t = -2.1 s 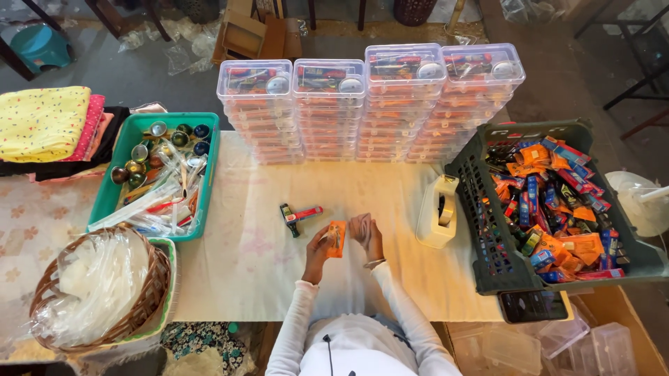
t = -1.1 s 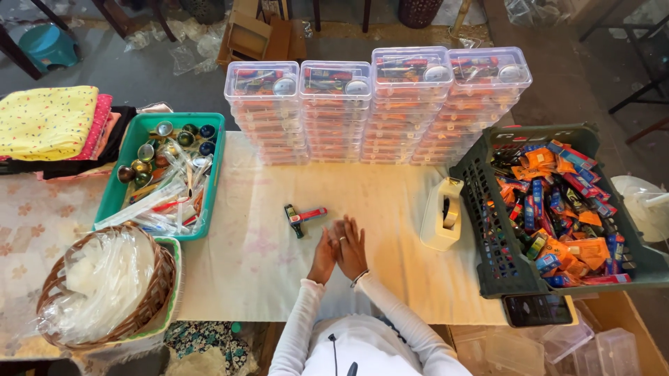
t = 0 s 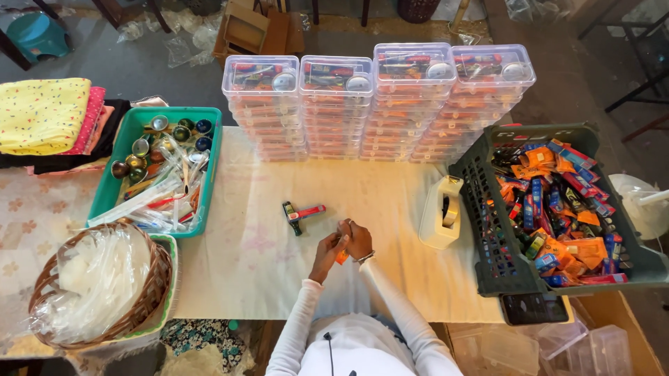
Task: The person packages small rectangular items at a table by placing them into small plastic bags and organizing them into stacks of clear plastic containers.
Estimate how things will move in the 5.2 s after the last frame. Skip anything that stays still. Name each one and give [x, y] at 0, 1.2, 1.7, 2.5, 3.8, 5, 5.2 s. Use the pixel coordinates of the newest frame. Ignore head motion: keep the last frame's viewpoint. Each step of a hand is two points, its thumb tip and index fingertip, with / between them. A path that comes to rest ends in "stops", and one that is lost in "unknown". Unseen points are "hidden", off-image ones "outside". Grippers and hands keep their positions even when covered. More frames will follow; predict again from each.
small orange packet: [341, 254] [338, 244] [322, 222] [330, 230] [332, 245] [334, 241] [345, 231]
small pinkish-brown wiping cloth: [344, 228] [341, 227] [331, 233] [348, 230] stops
left hand: [345, 237]/[347, 235] [331, 225]/[347, 228] [317, 223]/[327, 221] [325, 226]/[324, 221] [316, 227]/[344, 226] stops
right hand: [342, 222]/[341, 226] [343, 227]/[342, 222] [329, 244]/[329, 224] [344, 231]/[348, 216] [335, 234]/[335, 227] [343, 231]/[339, 220] [331, 243]/[326, 228]

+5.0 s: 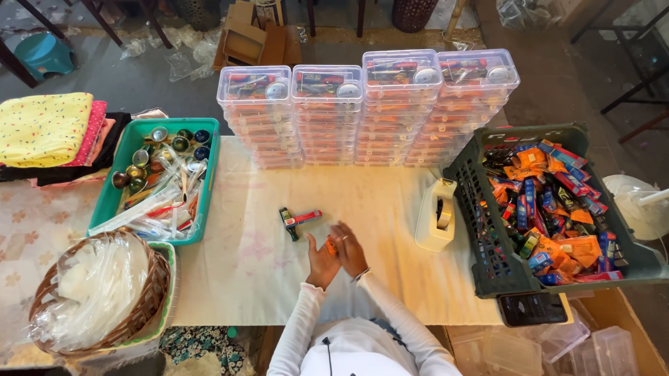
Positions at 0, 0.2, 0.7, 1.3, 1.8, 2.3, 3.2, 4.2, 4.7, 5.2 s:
small orange packet: [330, 247] [341, 237] [336, 239] [330, 242] [338, 247] [330, 247] [319, 246] [310, 232] stops
small dark round jar with silver lid: [198, 169] [198, 169] [198, 169] [198, 169] [198, 169] [198, 169] [198, 169] [209, 146] [213, 138] [212, 136]
small pinkish-brown wiping cloth: [337, 236] [339, 237] [346, 240] [355, 244] [347, 244] [357, 251] [372, 261] hidden hidden [369, 226]
left hand: [304, 231]/[339, 228] [308, 231]/[336, 228] [311, 228]/[333, 218] [308, 231]/[336, 229] [321, 239]/[345, 238] [320, 238]/[340, 239] [326, 243]/[319, 238] [220, 181]/[213, 166] [222, 168]/[214, 163] [218, 159]/[208, 160]
right hand: [339, 236]/[334, 226] [327, 248]/[322, 233] [332, 247]/[327, 230] [345, 239]/[341, 225] [343, 230]/[338, 219] [329, 241]/[328, 238] [378, 242]/[373, 252] unknown

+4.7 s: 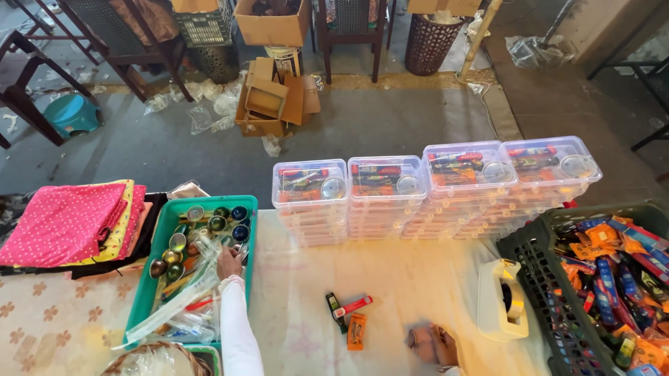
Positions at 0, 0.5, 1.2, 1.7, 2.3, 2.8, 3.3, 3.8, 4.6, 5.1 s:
small dark round jar with silver lid: [239, 254] [237, 252] [391, 356] outside outside outside outside outside outside outside
small pinkish-brown wiping cloth: hidden [421, 343] [397, 318] [391, 336] [384, 334] [389, 325] [377, 363] [392, 328] [404, 331] [410, 330]
left hand: [241, 254]/[232, 249] [237, 245]/[226, 246] [367, 321]/[377, 320] [392, 345]/[390, 330] [381, 341]/[381, 333] [396, 353]/[386, 337] [377, 348]/[370, 326] [399, 358]/[392, 337] [389, 345]/[387, 337] [373, 340]/[385, 332]

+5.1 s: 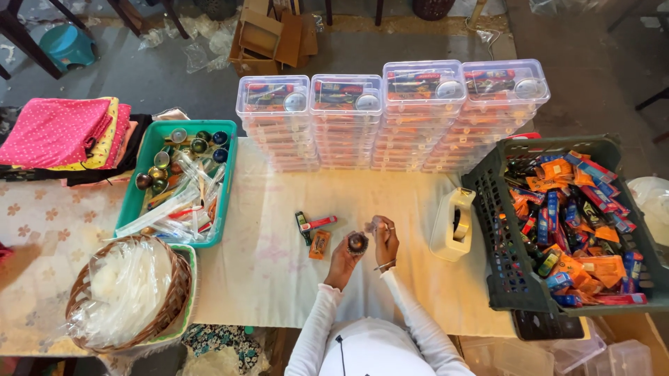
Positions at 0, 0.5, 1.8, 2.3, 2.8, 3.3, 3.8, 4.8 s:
small dark round jar with silver lid: [356, 243] [356, 239] hidden hidden [364, 255] [361, 253] stops
small pinkish-brown wiping cloth: [375, 227] [361, 232] [370, 231] [359, 236] [368, 234] [363, 233] [364, 233] [369, 231]
left hand: [344, 236]/[355, 232] [357, 242]/[359, 228] [378, 257]/[371, 231] [369, 256]/[367, 250] [371, 261]/[368, 241] [367, 255]/[362, 241] [366, 254]/[363, 235] [370, 253]/[366, 236]
right hand: [380, 224]/[377, 218] [358, 236]/[355, 224] [383, 227]/[375, 220] [358, 242]/[355, 235] [373, 230]/[365, 229] [371, 228]/[361, 228] [371, 232]/[366, 227] [377, 226]/[364, 228]

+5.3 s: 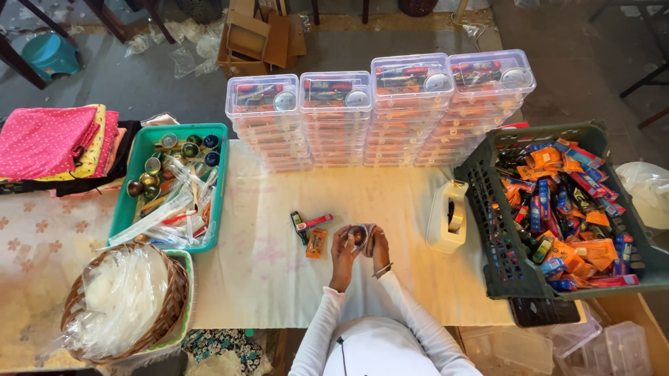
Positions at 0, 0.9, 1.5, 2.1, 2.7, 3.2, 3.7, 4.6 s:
small dark round jar with silver lid: [356, 235] [363, 239] [361, 240] [354, 240] [338, 239] [343, 239] [349, 235] [361, 240]
small pinkish-brown wiping cloth: [370, 237] [369, 231] [365, 227] [355, 226] [347, 235] [353, 234] [356, 234] [366, 228]
left hand: [352, 236]/[348, 226] [367, 248]/[362, 232] [363, 252]/[358, 231] [360, 252]/[353, 233] [329, 235]/[333, 239] [336, 237]/[345, 230] [351, 241]/[345, 225] [367, 253]/[355, 228]
right hand: [379, 226]/[367, 225] [378, 227]/[365, 227] [372, 226]/[360, 224] [360, 223]/[351, 223] [349, 235]/[348, 237] [357, 233]/[353, 222] [360, 232]/[357, 223] [369, 225]/[362, 220]

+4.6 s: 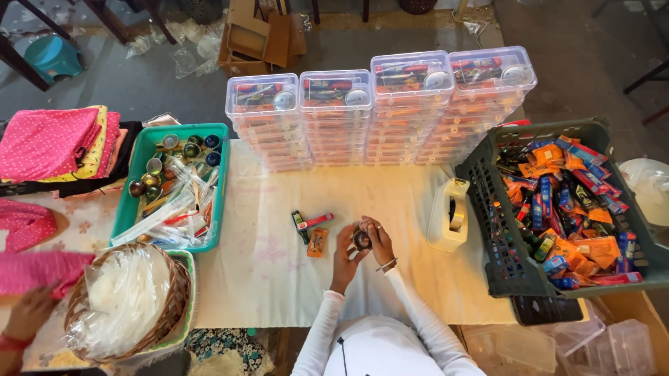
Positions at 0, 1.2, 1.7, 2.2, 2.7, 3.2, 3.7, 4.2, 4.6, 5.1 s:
small dark round jar with silver lid: [362, 239] [356, 242] [355, 239] [355, 237] [355, 238] [359, 240] [363, 239] [367, 239] [368, 243] [331, 238]
small pinkish-brown wiping cloth: [367, 227] [360, 229] [360, 233] [360, 230] [362, 232] [369, 231] [353, 229] [370, 231] [375, 247] [400, 218]
left hand: [368, 252]/[356, 227] [356, 242]/[355, 228] [348, 235]/[350, 227] [357, 239]/[357, 226] [349, 238]/[351, 223] [351, 242]/[355, 230] [353, 239]/[351, 224] [358, 255]/[374, 237] [360, 254]/[373, 240] [341, 247]/[341, 238]
right hand: [370, 224]/[363, 218] [366, 228]/[360, 222] [365, 230]/[361, 219] [362, 230]/[357, 221] [367, 229]/[359, 223] [370, 228]/[368, 221] [356, 237]/[352, 223] [377, 224]/[361, 226] [373, 233]/[367, 244] [409, 234]/[390, 234]

